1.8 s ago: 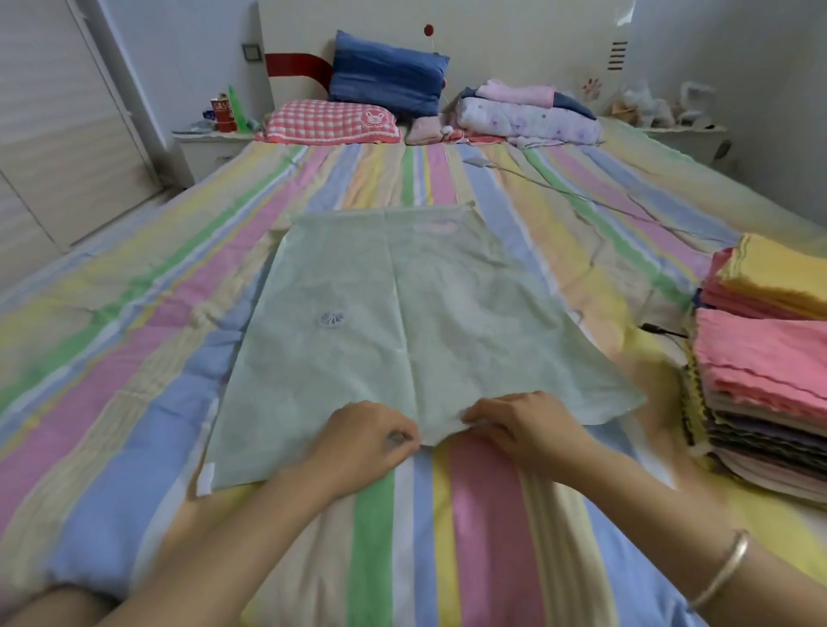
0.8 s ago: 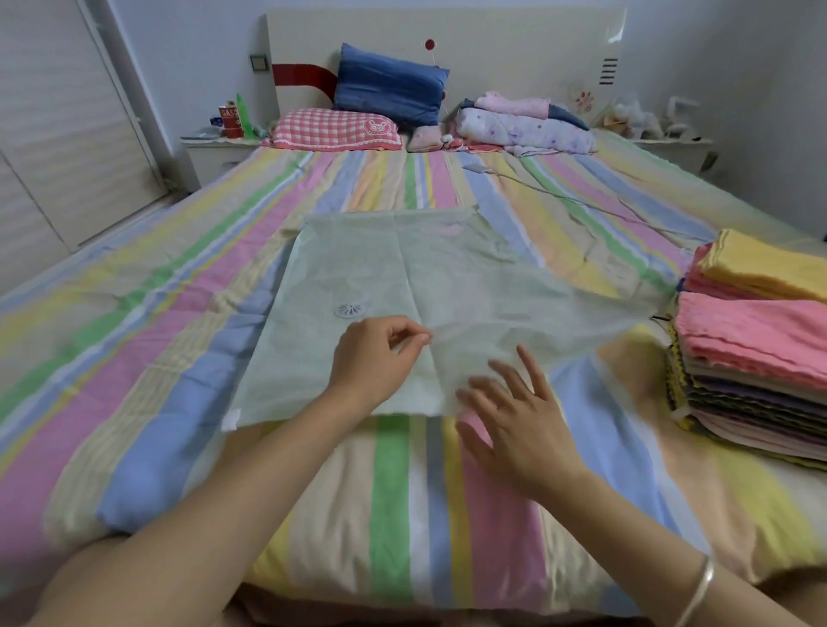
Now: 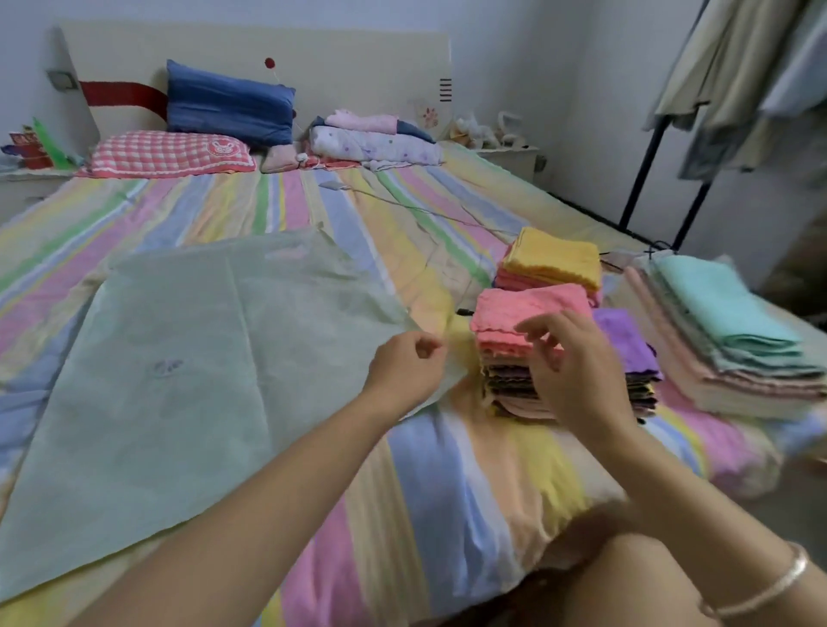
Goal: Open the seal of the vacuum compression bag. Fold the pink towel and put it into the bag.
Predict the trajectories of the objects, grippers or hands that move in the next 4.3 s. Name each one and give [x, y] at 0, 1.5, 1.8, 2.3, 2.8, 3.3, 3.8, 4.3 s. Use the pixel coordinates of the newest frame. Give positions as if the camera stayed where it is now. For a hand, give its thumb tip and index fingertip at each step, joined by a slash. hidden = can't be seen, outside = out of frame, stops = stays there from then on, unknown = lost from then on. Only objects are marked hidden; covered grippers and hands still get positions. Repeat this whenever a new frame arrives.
translucent green vacuum bag: [226, 368] [226, 368] [226, 368] [226, 368] [226, 368] [230, 354] [224, 343] [307, 370]
pink towel: [519, 313] [503, 291] [358, 370] [227, 402] [287, 400] [342, 397] [319, 441] [264, 421]
left hand: [448, 350]/[447, 353] [465, 289]/[475, 325] [286, 343]/[355, 360] [156, 375]/[219, 364] [220, 434]/[209, 428] [218, 448]/[228, 444] [227, 384]/[228, 399] [231, 311]/[248, 327]
right hand: [536, 344]/[520, 331] [508, 277]/[509, 271] [386, 350]/[384, 354] [174, 381]/[220, 360] [269, 396]/[274, 402] [327, 392]/[329, 404] [304, 451]/[307, 437] [262, 380]/[256, 386]

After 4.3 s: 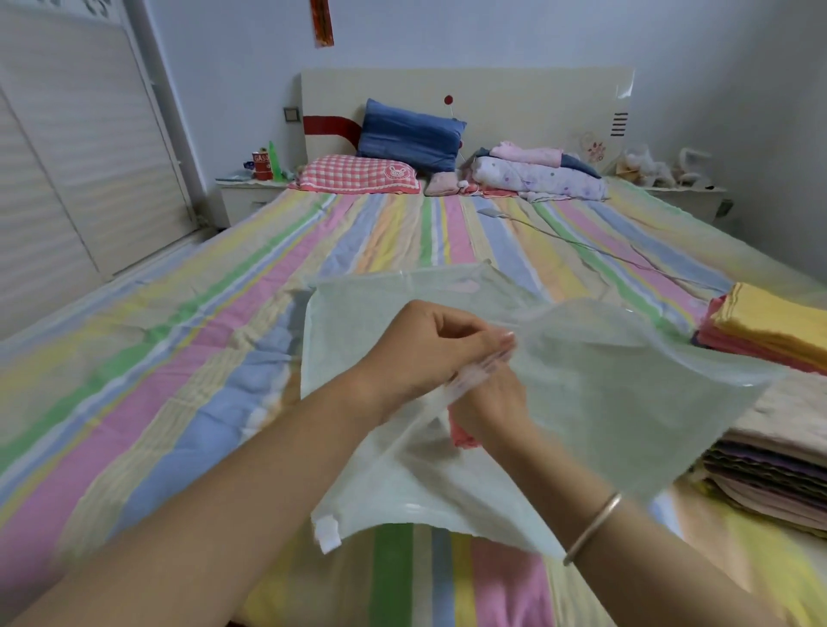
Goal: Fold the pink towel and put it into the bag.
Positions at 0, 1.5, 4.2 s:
translucent green vacuum bag: [530, 394] [420, 320] [378, 298]
pink towel: [463, 429] [352, 294] [333, 283]
left hand: [506, 329]/[511, 345] [310, 279]/[306, 284] [300, 313]/[300, 308]
right hand: [464, 390]/[461, 395] [346, 295]/[353, 285] [309, 285]/[314, 284]

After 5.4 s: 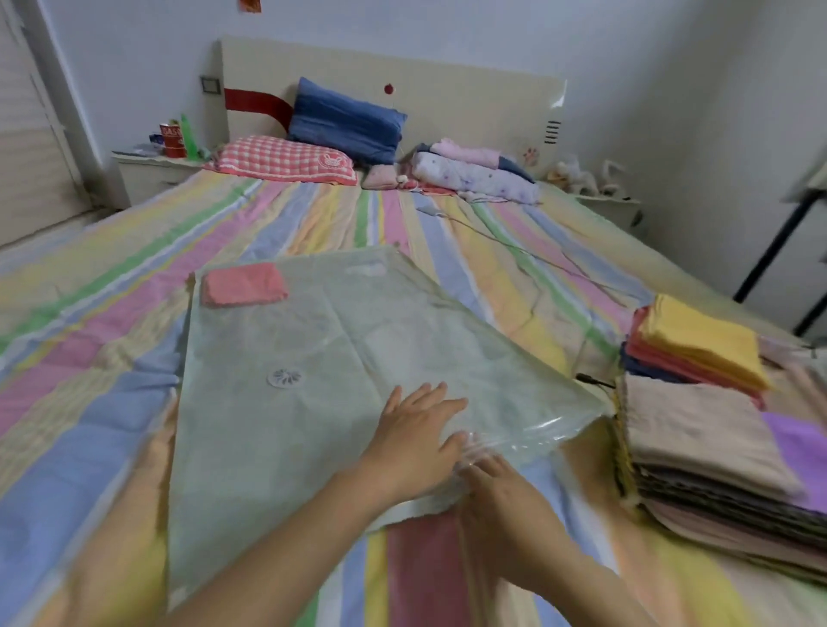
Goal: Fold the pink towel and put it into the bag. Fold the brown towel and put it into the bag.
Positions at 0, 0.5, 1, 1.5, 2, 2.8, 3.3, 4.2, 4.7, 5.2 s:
translucent green vacuum bag: [349, 381] [370, 393] [370, 393] [370, 393] [370, 393] [353, 389] [355, 390] [374, 396] [350, 331] [336, 328]
light brown towel: [704, 430] [704, 430] [710, 435] [574, 392] [343, 485] [406, 458] [414, 505] [268, 364] [277, 356] [256, 317]
left hand: [464, 423]/[469, 386] [511, 487]/[518, 445] [577, 461]/[588, 461] [453, 394]/[517, 429] [239, 411]/[315, 440] [345, 522]/[348, 511] [335, 466]/[336, 481] [250, 342]/[252, 317] [265, 314]/[282, 303] [190, 283]/[184, 288]
right hand: [462, 496]/[446, 469] [719, 414]/[724, 404] [719, 427]/[750, 451] [590, 383]/[576, 369] [307, 472]/[349, 424] [421, 440]/[437, 448] [444, 488]/[432, 483] [279, 337]/[266, 345] [265, 340]/[253, 338] [258, 296]/[255, 309]

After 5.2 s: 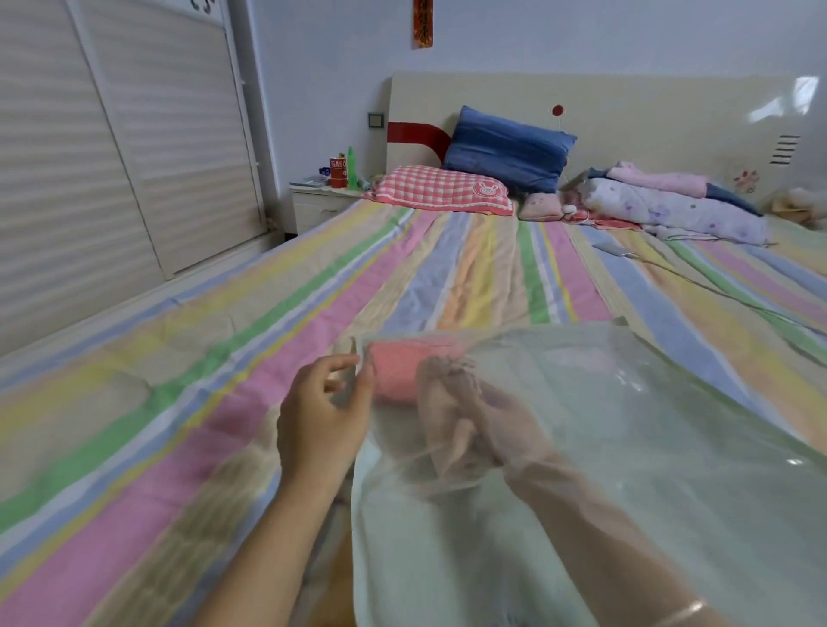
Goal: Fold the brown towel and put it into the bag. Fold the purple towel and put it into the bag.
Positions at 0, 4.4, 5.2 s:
translucent green vacuum bag: [594, 472] outside outside
light brown towel: [450, 414] [400, 349] [400, 349]
left hand: [378, 362]/[366, 364] outside outside
right hand: [450, 378]/[439, 392] outside unknown

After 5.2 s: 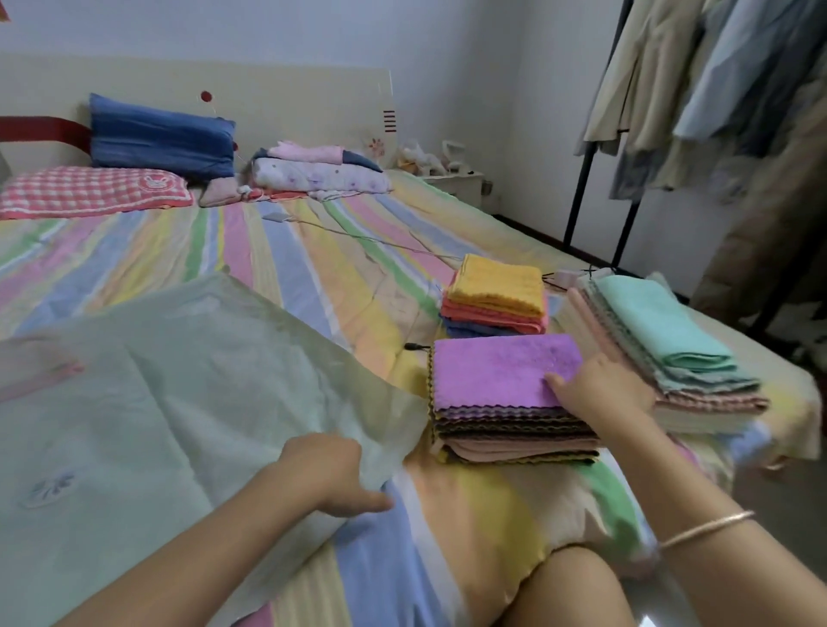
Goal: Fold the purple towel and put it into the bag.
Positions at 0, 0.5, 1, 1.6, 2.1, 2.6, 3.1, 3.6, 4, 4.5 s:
translucent green vacuum bag: [168, 433] [168, 433] [168, 433] [168, 433] [168, 433] [168, 433] [166, 456] [168, 447] [157, 443] [193, 443]
purple towel: [501, 371] [501, 370] [303, 359] [215, 499] [166, 491] [290, 484] [322, 458] [304, 605] [221, 489] [165, 422]
left hand: [386, 490]/[349, 467] [411, 394]/[417, 397] [248, 387]/[346, 428] [129, 516]/[158, 490] [37, 471]/[155, 462] [241, 607]/[214, 569] [233, 618]/[234, 574] [172, 514]/[184, 527] [129, 498]/[155, 488] outside
right hand: [549, 370]/[595, 369] [557, 362]/[564, 373] [336, 305]/[341, 308] [267, 444]/[252, 413] [95, 527]/[162, 461] [295, 486]/[285, 476] [327, 454]/[325, 433] [279, 585]/[250, 558] [192, 466]/[203, 445] [164, 405]/[175, 377]

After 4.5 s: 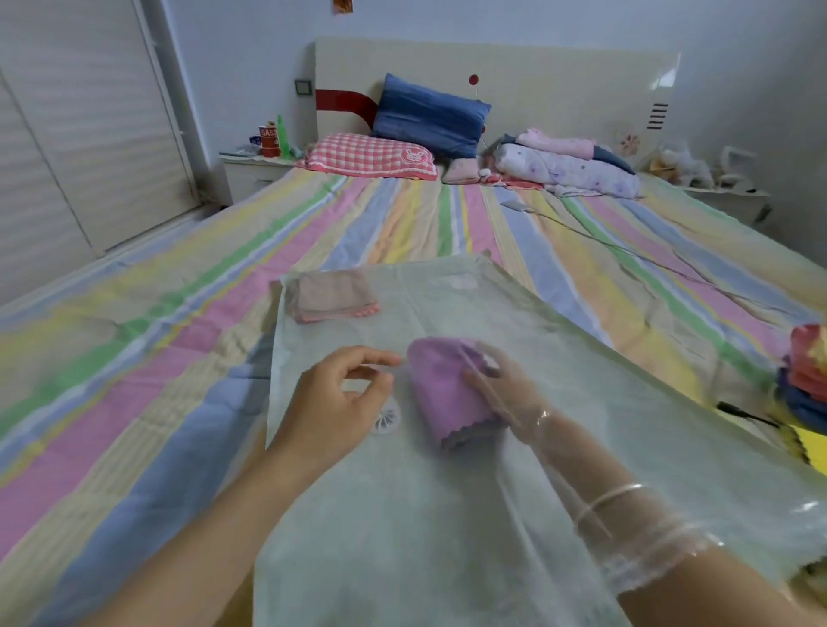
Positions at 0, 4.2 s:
translucent green vacuum bag: [478, 420] [471, 391]
purple towel: [452, 388] [386, 278]
left hand: [393, 374]/[404, 365] [511, 388]/[526, 357]
right hand: [468, 376]/[473, 351] [510, 428]/[515, 379]

